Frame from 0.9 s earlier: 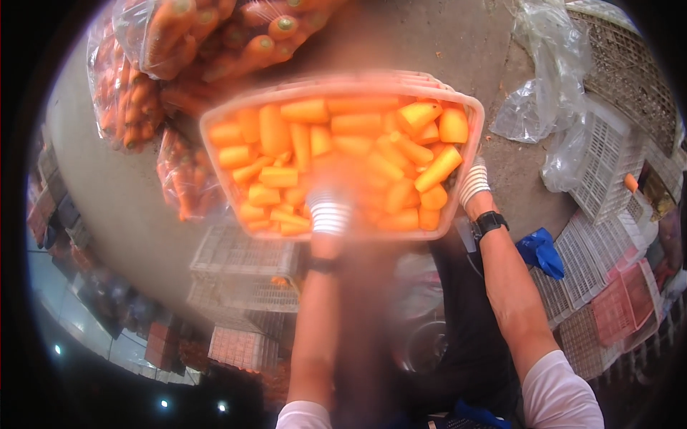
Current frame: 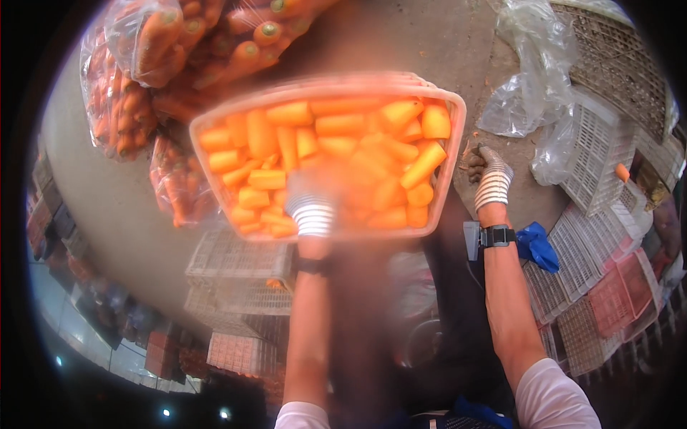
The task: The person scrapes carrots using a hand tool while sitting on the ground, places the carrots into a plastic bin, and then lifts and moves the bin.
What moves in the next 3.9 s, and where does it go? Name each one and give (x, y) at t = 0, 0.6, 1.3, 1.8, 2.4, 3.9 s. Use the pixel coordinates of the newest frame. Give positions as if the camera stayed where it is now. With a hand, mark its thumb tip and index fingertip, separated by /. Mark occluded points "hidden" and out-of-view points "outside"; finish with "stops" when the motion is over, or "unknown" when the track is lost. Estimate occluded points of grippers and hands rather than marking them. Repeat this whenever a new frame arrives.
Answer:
thick peeled carrot piece: hidden (374, 223) (363, 240) (354, 247) (327, 263) (269, 291)
left hand: (340, 191)/(320, 175) (350, 222)/(346, 214) (339, 240)/(336, 230) (333, 249)/(327, 242) (279, 305)/(286, 301) (282, 312)/(269, 304)
right hand: (482, 147)/(474, 150) (373, 208)/(359, 201) (378, 231)/(354, 217) (366, 268)/(343, 238) (326, 261)/(323, 254) (274, 306)/(273, 294)

